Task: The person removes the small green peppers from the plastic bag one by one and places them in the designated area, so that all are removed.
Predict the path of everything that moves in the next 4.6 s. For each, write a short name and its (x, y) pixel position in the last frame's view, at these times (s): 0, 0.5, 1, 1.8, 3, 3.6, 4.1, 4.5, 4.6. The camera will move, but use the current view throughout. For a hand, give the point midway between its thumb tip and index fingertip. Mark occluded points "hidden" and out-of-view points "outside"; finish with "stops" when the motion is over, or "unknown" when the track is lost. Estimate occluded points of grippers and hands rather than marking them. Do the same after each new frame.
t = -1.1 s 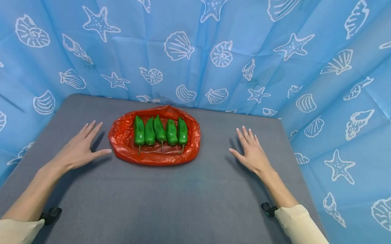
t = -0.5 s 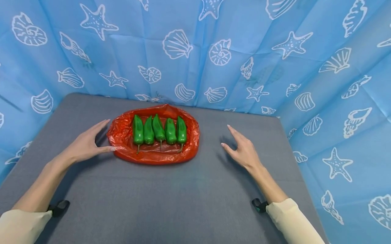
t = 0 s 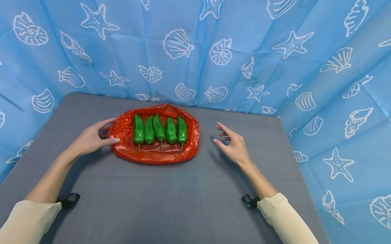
small green pepper: (182, 131) (182, 131) (182, 131) (182, 131) (181, 130) (181, 127) (185, 121) (193, 121) (195, 120)
left hand: (121, 129) (126, 129) (128, 127) (130, 126) unknown
right hand: (219, 132) (210, 131) (200, 130) (189, 130) (182, 133) (184, 130) (188, 126) (196, 125) (198, 125)

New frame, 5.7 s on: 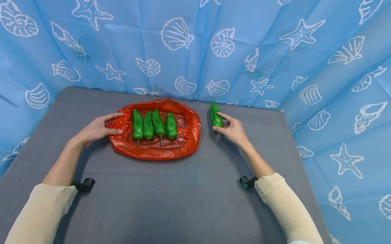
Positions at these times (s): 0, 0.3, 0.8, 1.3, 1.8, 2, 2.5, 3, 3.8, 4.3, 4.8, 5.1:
small green pepper: (216, 116) (219, 116) (223, 115) stops
right hand: (219, 120) (222, 120) (226, 119) (227, 119) (228, 118) (230, 117) (228, 114) (217, 114) (199, 118) (189, 120) (181, 121) (178, 123)

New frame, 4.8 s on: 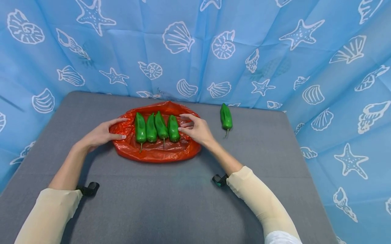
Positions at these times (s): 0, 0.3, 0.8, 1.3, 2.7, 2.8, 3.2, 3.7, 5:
small green pepper: (173, 129) (173, 129) (173, 129) (173, 129) (176, 126) (177, 124) (182, 121) (195, 120) (223, 116)
right hand: (183, 123) (180, 124) (176, 125) (174, 125) (177, 122) (178, 120) (184, 117) (196, 115) (224, 111)

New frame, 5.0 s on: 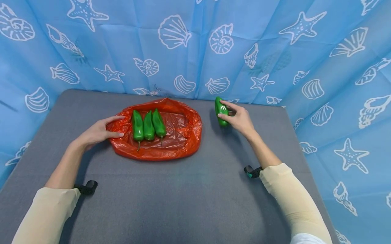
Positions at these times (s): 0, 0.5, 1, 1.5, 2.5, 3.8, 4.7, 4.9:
small green pepper: (222, 113) (230, 111) (235, 112) (236, 113) (235, 116) hidden (235, 116) (235, 116)
right hand: (223, 108) (231, 107) (237, 107) (239, 109) (241, 110) (223, 107) (199, 119) (195, 120)

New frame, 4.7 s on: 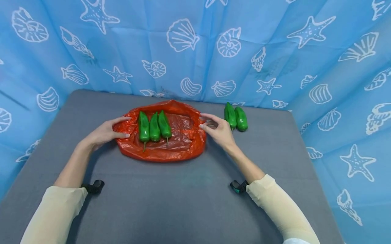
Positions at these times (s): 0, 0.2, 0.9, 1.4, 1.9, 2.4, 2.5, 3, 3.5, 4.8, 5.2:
small green pepper: (164, 126) (164, 126) (164, 126) (164, 126) (164, 126) (164, 125) (164, 125) (165, 125) (166, 124) (175, 119) (180, 117)
right hand: (205, 121) (201, 122) (183, 125) (174, 124) (168, 127) (165, 127) (165, 127) (165, 128) (168, 127) (178, 121) (185, 119)

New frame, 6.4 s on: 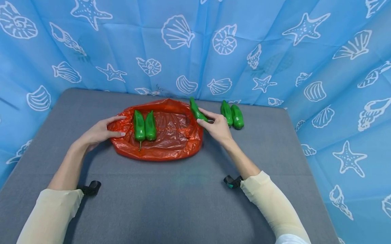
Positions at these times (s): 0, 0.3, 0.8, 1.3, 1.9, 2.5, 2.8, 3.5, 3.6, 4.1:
small green pepper: (198, 113) (204, 113) (212, 112) (221, 113) (232, 113) (239, 113) (244, 113) (248, 114) stops
right hand: (201, 114) (208, 114) (216, 114) (225, 115) (236, 114) (244, 114) (248, 114) (252, 116) stops

